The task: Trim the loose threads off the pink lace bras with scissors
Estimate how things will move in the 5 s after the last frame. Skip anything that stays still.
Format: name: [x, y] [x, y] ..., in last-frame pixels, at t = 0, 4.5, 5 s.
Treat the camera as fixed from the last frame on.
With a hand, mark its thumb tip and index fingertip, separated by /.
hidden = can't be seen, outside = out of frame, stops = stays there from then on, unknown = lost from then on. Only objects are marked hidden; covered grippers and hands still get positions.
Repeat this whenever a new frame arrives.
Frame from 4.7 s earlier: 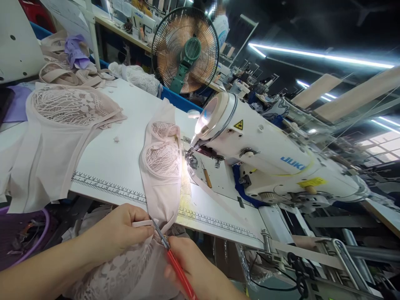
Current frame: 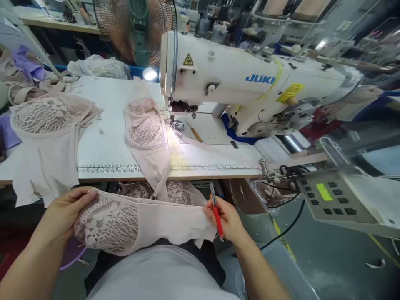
red and orange scissors: [216, 213] hidden [177, 167]

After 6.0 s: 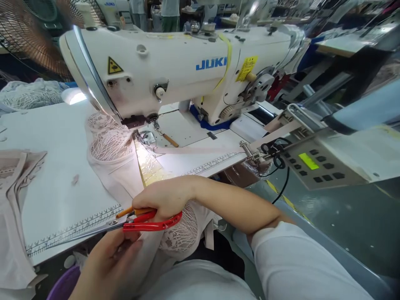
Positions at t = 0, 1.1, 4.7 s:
red and orange scissors: [128, 223] [121, 216] [175, 246]
left hand: [138, 240]/[137, 240] [140, 225]/[136, 221] unknown
right hand: [152, 222]/[153, 212] [143, 215]/[145, 208] [178, 260]/[183, 249]

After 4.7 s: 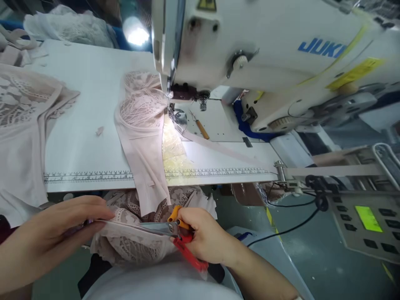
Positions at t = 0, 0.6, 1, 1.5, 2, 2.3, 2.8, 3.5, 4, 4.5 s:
red and orange scissors: [176, 231] [211, 209] [199, 194] [193, 205] [188, 219] [188, 218] [192, 211] [188, 233] [196, 218] [174, 245]
pink lace bra: hidden [163, 251] [168, 244] [159, 244] [143, 248] [142, 248] [145, 248] [140, 248] [142, 254] [133, 255]
right hand: [176, 245]/[185, 238] [182, 218]/[190, 209] [169, 205]/[185, 200] [182, 243]/[184, 212] [179, 258]/[198, 223] [178, 253]/[200, 224] [182, 224]/[202, 219] [180, 243]/[193, 231] [190, 230]/[206, 223] [192, 242]/[190, 236]

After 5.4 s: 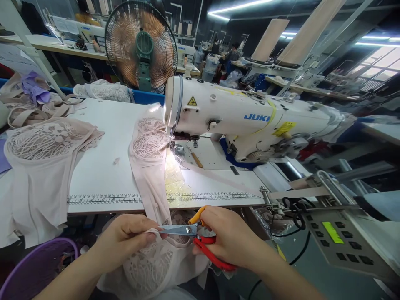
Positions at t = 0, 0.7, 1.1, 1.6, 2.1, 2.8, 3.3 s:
red and orange scissors: [196, 233] [193, 237] stops
left hand: [157, 234]/[164, 237] [156, 238]/[162, 249] [157, 235]/[160, 249] [159, 238]/[163, 250] [159, 237]/[161, 251] stops
right hand: [193, 248]/[204, 234] [194, 251]/[199, 236] [192, 256]/[195, 239] [191, 251]/[201, 243] [196, 246]/[202, 243] [191, 246]/[199, 240] [187, 254]/[198, 240]

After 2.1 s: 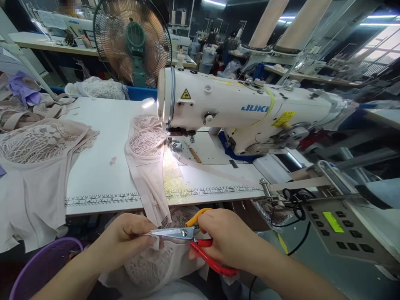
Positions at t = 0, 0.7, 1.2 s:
right hand: [196, 242]/[202, 239] [190, 243]/[199, 236] [186, 250]/[197, 235]

